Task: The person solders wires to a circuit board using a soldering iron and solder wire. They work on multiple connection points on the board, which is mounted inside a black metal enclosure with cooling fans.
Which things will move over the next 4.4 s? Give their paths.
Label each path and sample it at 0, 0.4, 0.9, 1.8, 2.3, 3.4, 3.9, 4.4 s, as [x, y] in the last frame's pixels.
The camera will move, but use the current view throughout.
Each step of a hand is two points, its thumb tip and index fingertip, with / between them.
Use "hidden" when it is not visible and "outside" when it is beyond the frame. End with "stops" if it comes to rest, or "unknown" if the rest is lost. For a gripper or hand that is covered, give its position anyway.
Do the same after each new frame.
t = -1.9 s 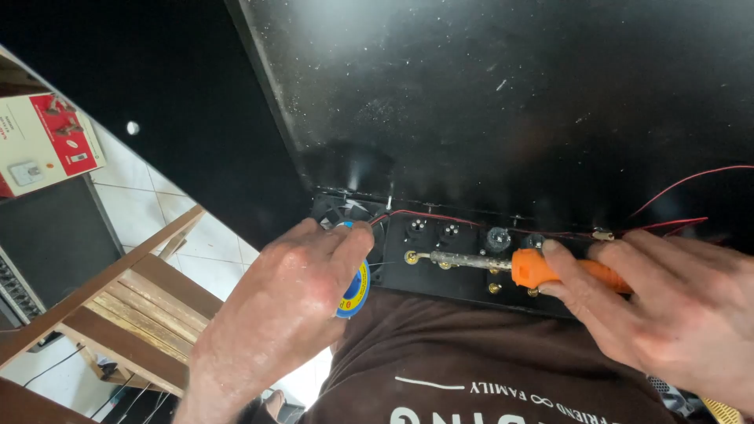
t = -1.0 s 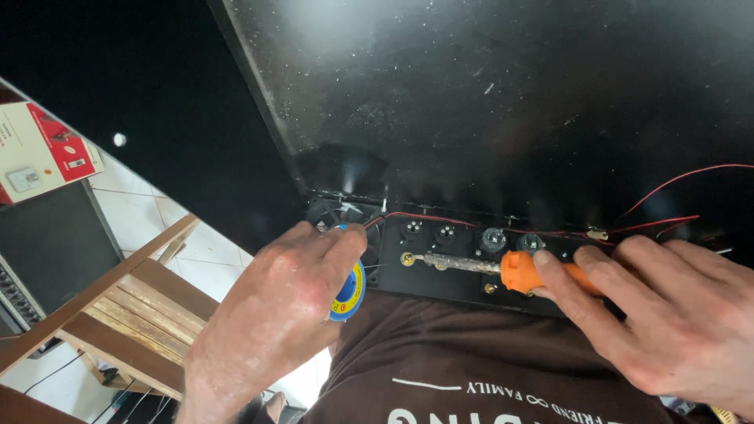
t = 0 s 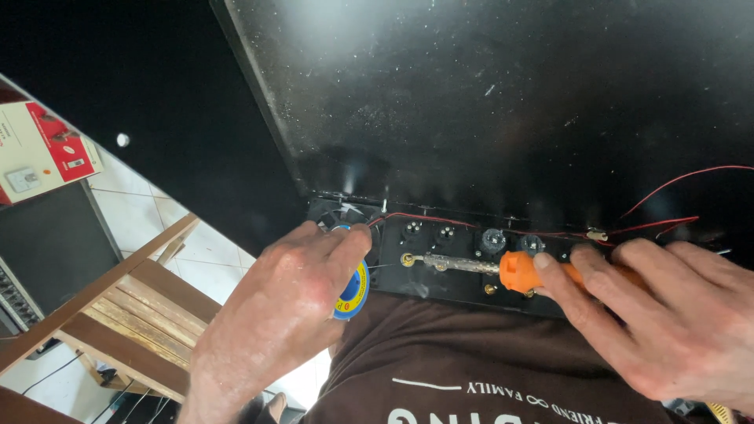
blue and yellow solder wire spool: [349, 289] [349, 287] [346, 290] [348, 289] [352, 284] [357, 280] [358, 279] [362, 276]
left hand: [351, 317]/[370, 244] [339, 310]/[367, 251] [345, 317]/[367, 248] [350, 313]/[370, 247] [347, 306]/[371, 247] [328, 292]/[368, 249] [338, 292]/[373, 244] [344, 292]/[375, 243]
right hand: [566, 268]/[545, 258] [563, 272]/[549, 258] [563, 262]/[553, 258] [569, 253]/[547, 256] [561, 276]/[550, 261] [583, 294]/[556, 278] stops

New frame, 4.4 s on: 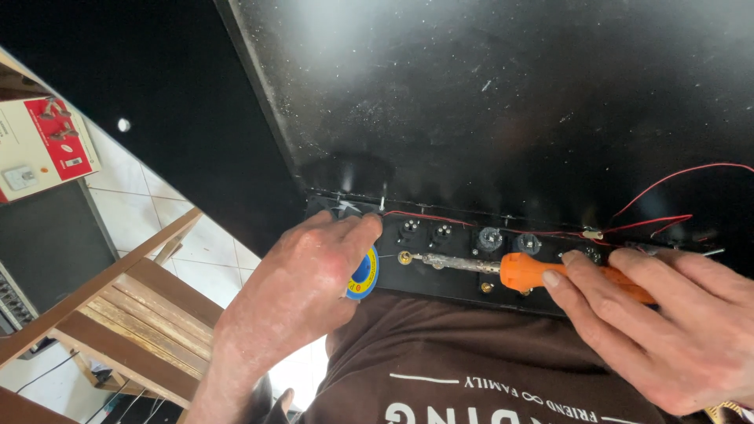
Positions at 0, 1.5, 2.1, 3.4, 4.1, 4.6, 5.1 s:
orange-handled soldering iron: [516, 271] [524, 267] [541, 260] [704, 273] [705, 226] [629, 249] [582, 261]
blue and yellow solder wire spool: [360, 271] [375, 268] [367, 262] [552, 305] [475, 300] [355, 281] [355, 273]
left hand: [342, 288]/[373, 239] [360, 284]/[392, 239] [342, 275]/[376, 242] [621, 362]/[591, 251] [542, 296]/[543, 237] [360, 285]/[385, 228] [358, 276]/[382, 222]
right hand: [576, 292]/[555, 274] [589, 288]/[570, 270] [613, 297]/[594, 262] [619, 293]/[632, 293] [620, 267]/[637, 259] [660, 282]/[672, 217] [601, 279]/[605, 236]

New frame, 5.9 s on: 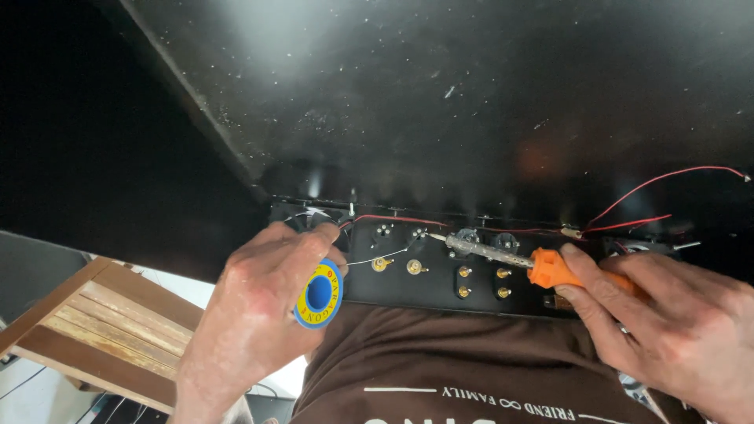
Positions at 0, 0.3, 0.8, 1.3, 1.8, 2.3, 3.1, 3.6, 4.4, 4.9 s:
blue and yellow solder wire spool: [317, 293] [318, 293] [321, 291] [317, 295] [318, 293] [318, 293] [324, 289] [328, 285] [330, 281] [332, 280]
left hand: [321, 300]/[339, 241] [319, 297]/[338, 239] [314, 296]/[342, 238] [315, 302]/[342, 241] [310, 297]/[341, 238] [314, 293]/[343, 238] [318, 293]/[348, 237] [319, 292]/[350, 235] [323, 287]/[350, 228] [319, 283]/[353, 228]

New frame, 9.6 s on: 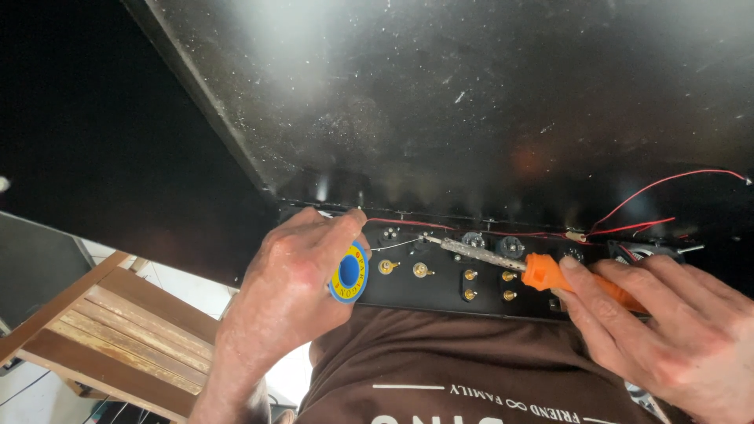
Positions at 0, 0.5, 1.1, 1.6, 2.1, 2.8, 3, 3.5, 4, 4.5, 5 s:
orange-handled soldering iron: [538, 272] [537, 271] [539, 271] [538, 272] [537, 274] [537, 275] [537, 274] [540, 273] [511, 269] stops
blue and yellow solder wire spool: [348, 272] [350, 270] [351, 270] [352, 271] [353, 270] [355, 269] [354, 269] [339, 283] [332, 287] [336, 280] [334, 279]
left hand: [332, 272]/[363, 226] [336, 273]/[363, 225] [342, 275]/[365, 222] [340, 272]/[365, 224] [332, 273]/[365, 222] [338, 268]/[366, 221] [339, 267]/[366, 225] [316, 275]/[346, 241] [308, 283]/[337, 243] [303, 277]/[339, 237] [305, 271]/[337, 240]
right hand: [562, 285]/[564, 262] [563, 292]/[565, 265] [567, 289]/[566, 266] [564, 289]/[567, 267] [559, 294]/[566, 271] [563, 295]/[569, 272] [563, 293]/[566, 268] [564, 294]/[578, 266] [536, 289]/[544, 265] [530, 287]/[537, 264] [530, 282]/[537, 263]

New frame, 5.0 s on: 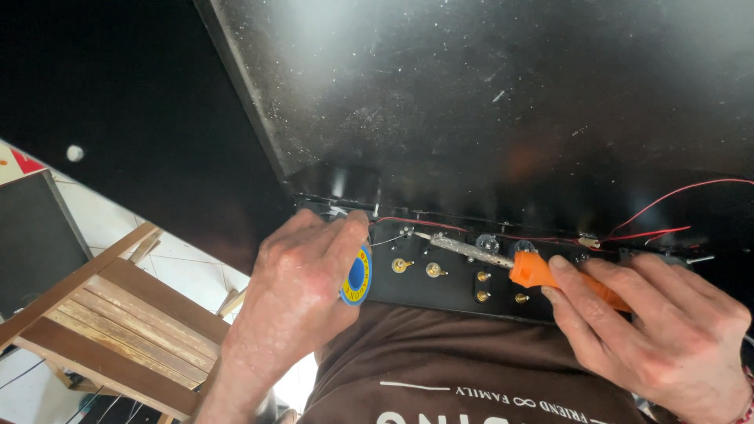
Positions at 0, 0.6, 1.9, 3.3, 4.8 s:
blue and yellow solder wire spool: [355, 274] [360, 271] [354, 275] [361, 269] [367, 263]
left hand: [324, 266]/[360, 235] [325, 261]/[366, 230] [322, 269]/[361, 233] [344, 272]/[367, 223] [332, 263]/[371, 221]

